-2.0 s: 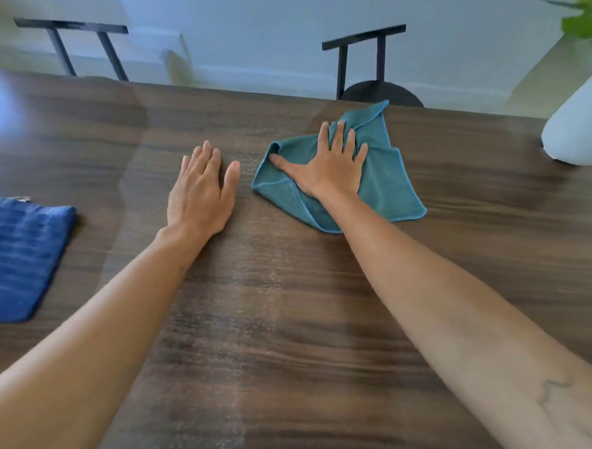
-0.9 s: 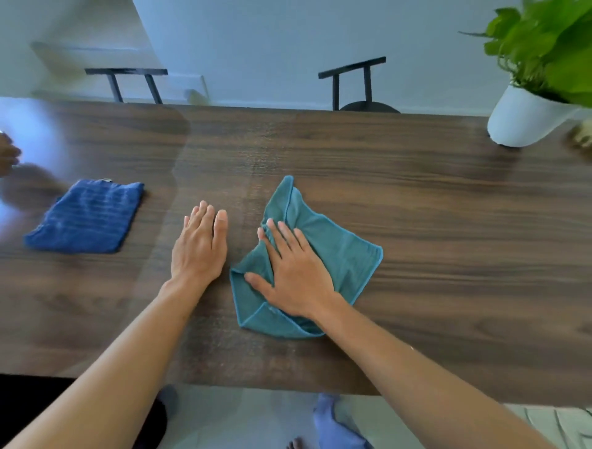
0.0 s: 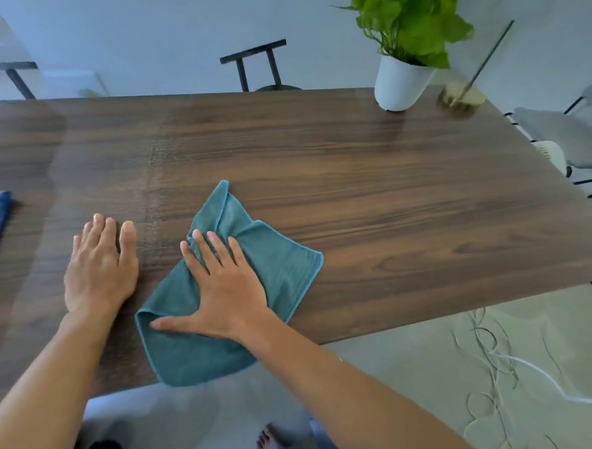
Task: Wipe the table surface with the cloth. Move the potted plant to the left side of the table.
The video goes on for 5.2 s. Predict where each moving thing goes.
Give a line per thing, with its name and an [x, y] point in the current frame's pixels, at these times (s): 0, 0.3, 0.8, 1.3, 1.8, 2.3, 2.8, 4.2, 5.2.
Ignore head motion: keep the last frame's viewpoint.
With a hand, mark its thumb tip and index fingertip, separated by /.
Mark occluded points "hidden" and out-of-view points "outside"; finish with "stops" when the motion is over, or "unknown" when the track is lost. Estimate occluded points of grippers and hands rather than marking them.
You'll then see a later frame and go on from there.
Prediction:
teal cleaning cloth: [227, 285] [284, 286] [285, 287] [279, 286] [322, 258] [442, 251] [460, 265] stops
green plant in white pot: [409, 56] [409, 56] [409, 56] [409, 56] [409, 56] [409, 56] [409, 56] [401, 42] [339, 106]
left hand: [127, 226]/[117, 231] [128, 227]/[113, 224] [292, 259]/[271, 234] [270, 251]/[272, 249] [331, 210]/[340, 212] [492, 223]/[493, 226] [477, 173]/[469, 169] [419, 77]/[387, 67] [395, 148]/[335, 136]
right hand: [159, 319]/[192, 239] [232, 284]/[276, 223] [320, 222]/[295, 197] [334, 194]/[335, 192] [409, 183]/[403, 187] [536, 194]/[537, 197] [514, 164]/[501, 159] [412, 89]/[418, 68] [376, 157]/[367, 121]

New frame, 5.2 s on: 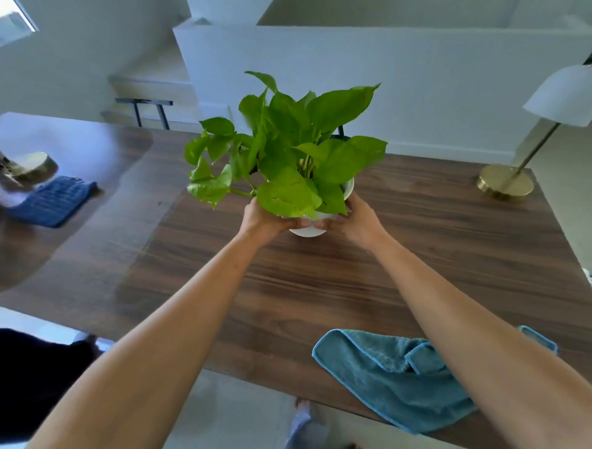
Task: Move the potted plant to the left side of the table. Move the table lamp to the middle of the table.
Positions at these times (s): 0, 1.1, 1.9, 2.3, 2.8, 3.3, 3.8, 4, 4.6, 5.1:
brass table lamp with white shade: [548, 131] [548, 131] [548, 131] [548, 131] [549, 122] [558, 113] [484, 137] [452, 151] [438, 186] [452, 181]
left hand: [313, 220]/[287, 196] [379, 268]/[330, 255] [515, 208]/[470, 169] [518, 198]/[478, 159] [521, 201]/[491, 156] [522, 209]/[481, 156] [470, 235]/[418, 180] [444, 246]/[391, 191] [435, 269]/[391, 220] [435, 276]/[385, 222]
right hand: [316, 223]/[330, 189] [389, 241]/[411, 205] [557, 162]/[570, 161] [539, 144]/[553, 144] [541, 146]/[532, 147] [541, 145]/[527, 153] [469, 164]/[462, 171] [443, 178]/[438, 184] [438, 203]/[430, 206] [443, 238]/[443, 231]

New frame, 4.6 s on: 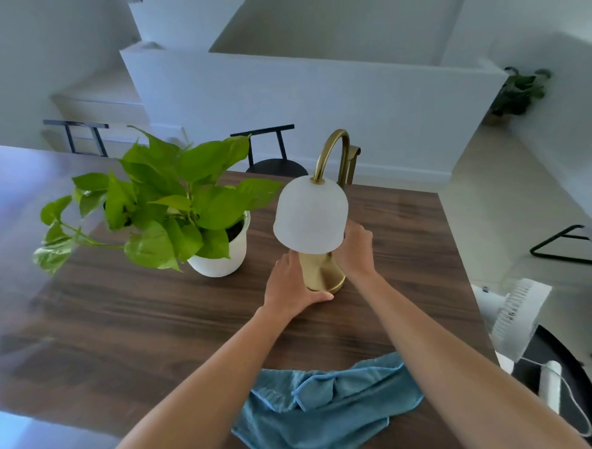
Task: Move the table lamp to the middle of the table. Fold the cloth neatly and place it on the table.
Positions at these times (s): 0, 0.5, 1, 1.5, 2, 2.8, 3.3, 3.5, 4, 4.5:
teal cleaning cloth: [324, 400] [324, 400] [322, 399] [367, 346] [423, 264] [399, 383] [419, 276] [430, 246] [400, 375] [387, 352]
left hand: [336, 296]/[300, 248] [332, 304]/[288, 251] [339, 394]/[333, 374] [413, 309]/[422, 306] [447, 191]/[455, 192] outside [400, 235]/[408, 229] [406, 241]/[419, 236] outside [344, 324]/[351, 324]
right hand: [337, 231]/[331, 234] [339, 266]/[342, 258] [380, 378]/[379, 368] [470, 344]/[468, 361] [558, 276]/[566, 273] outside [576, 285]/[574, 276] outside outside [495, 358]/[495, 356]

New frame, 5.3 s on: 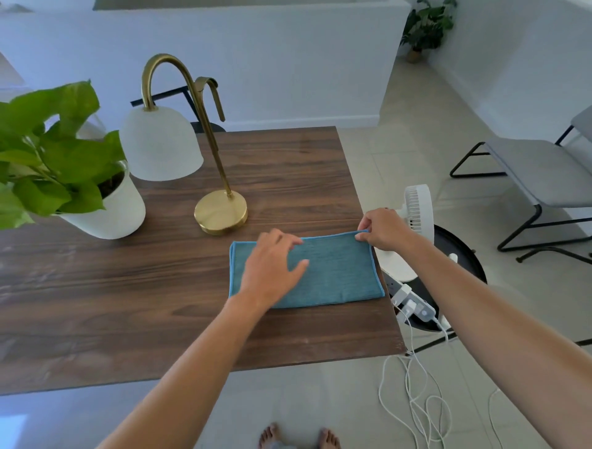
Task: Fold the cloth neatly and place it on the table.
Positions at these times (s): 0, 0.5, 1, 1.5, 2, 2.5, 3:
teal cleaning cloth: [310, 271] [301, 272] [276, 274] [264, 278] [268, 274] [288, 284] [322, 296]
left hand: [306, 261]/[299, 243] [374, 292]/[383, 281] [305, 280]/[291, 275] [229, 294]/[224, 299] [254, 272]/[245, 247] [276, 283]/[263, 254] [312, 294]/[297, 263]
right hand: [358, 236]/[362, 233] [360, 234]/[363, 232] [300, 217]/[304, 212] [227, 234]/[235, 226] [277, 267]/[286, 243] [301, 283]/[309, 250] [337, 295]/[342, 261]

